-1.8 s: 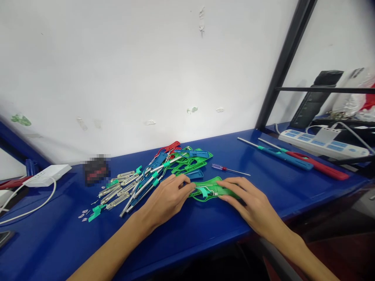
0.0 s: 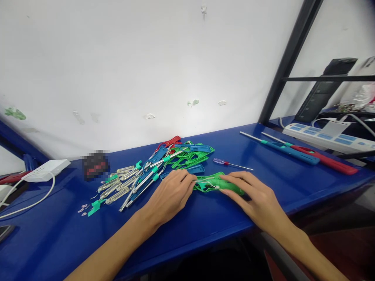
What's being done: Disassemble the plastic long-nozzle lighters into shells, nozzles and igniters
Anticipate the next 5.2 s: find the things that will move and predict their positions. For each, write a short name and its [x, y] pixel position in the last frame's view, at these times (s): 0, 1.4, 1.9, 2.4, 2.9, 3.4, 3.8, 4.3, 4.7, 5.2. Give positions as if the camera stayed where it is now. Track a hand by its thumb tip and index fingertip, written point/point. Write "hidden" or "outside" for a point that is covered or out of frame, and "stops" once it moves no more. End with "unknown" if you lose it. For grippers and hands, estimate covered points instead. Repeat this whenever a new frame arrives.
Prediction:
green lighter shell half: [216, 183] [217, 185] [223, 170] [230, 173] [230, 187] [229, 189] stops
metal lighter nozzle with wired igniter: [196, 180] [186, 174] [184, 169] [186, 173] [188, 177] [188, 178] [186, 177] [186, 180] [184, 185] [183, 189]
left hand: [194, 183]/[196, 184] [186, 175]/[189, 177] [185, 172]/[185, 171] [188, 179]/[187, 177] [190, 180]/[189, 178] [189, 181]/[189, 179] [187, 179]/[188, 177] [187, 181]/[190, 178] [189, 186]/[191, 181] [190, 194]/[193, 185]
right hand: [226, 190]/[220, 177] [235, 189]/[219, 181] [234, 182]/[227, 172] [244, 178]/[236, 173] [240, 187]/[235, 179] [241, 186]/[237, 181] [242, 185]/[238, 181] [246, 184]/[239, 179] [243, 185]/[238, 181] [236, 195]/[234, 186]

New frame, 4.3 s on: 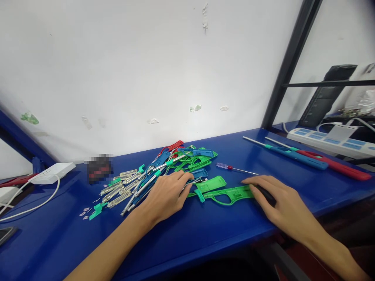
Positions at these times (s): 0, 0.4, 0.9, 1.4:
metal lighter nozzle with wired igniter: [189, 183] [187, 189] [186, 193] [188, 186]
left hand: [190, 185]/[193, 181] [192, 190]/[195, 185] [193, 199]/[197, 189] [193, 191]/[194, 185]
right hand: [251, 188]/[244, 184] [248, 190]/[243, 185] [241, 200]/[239, 191] [243, 195]/[238, 189]

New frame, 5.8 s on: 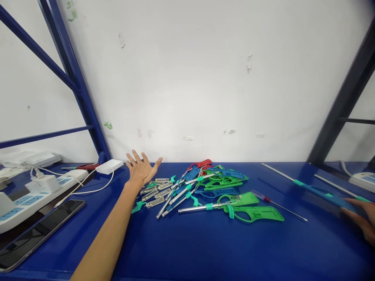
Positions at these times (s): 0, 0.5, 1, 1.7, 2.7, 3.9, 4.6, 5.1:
blue long-nozzle lighter: hidden hidden [299, 184] [223, 189] [224, 187] [219, 180] [223, 184] [221, 179]
left hand: [153, 163]/[146, 155] [157, 162]/[151, 153] [173, 160]/[167, 143] [213, 190]/[214, 181] unknown

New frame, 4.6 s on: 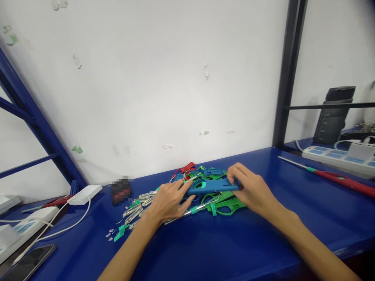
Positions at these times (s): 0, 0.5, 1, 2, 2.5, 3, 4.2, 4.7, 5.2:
small screwdriver with purple and red handle: [246, 190] [246, 190] [245, 190] [244, 162] [238, 169] [242, 172] [241, 175] [242, 173] [243, 172]
left hand: [192, 195]/[190, 184] [186, 191]/[185, 183] unknown
right hand: [222, 183]/[224, 179] [255, 181]/[258, 178] [242, 190]/[244, 186] [240, 162]/[242, 156] [235, 172]/[234, 149] [240, 167]/[240, 158] [238, 170]/[237, 162] [239, 166]/[240, 161] [237, 170]/[240, 165]

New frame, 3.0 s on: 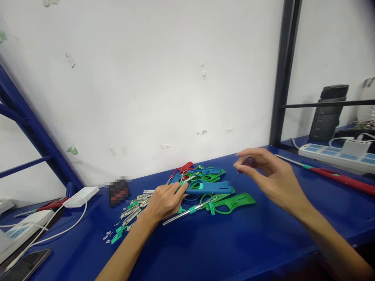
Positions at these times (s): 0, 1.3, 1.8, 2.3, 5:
right hand: [238, 166]/[237, 157] [236, 168]/[235, 161] [237, 165]/[237, 160] [235, 168]/[238, 163] [241, 157]/[239, 152]

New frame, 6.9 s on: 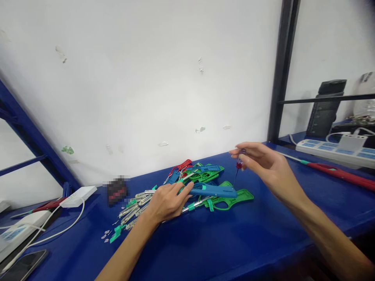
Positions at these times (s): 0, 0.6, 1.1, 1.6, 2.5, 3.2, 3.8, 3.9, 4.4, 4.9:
blue long-nozzle lighter: hidden [203, 189] [203, 189] [203, 187] [205, 190] [204, 186] [158, 166] [150, 165] [127, 166] [125, 165]
small screwdriver with purple and red handle: [238, 167] [239, 167] [239, 167] [259, 153] hidden hidden hidden hidden hidden hidden
right hand: [239, 155]/[236, 148] [234, 160]/[238, 153] [234, 159]/[237, 151] [260, 146]/[248, 138] [228, 184]/[235, 188] [226, 177]/[231, 181] [206, 179]/[213, 186] [191, 183]/[198, 187] [127, 207]/[130, 198] [123, 211]/[126, 202]

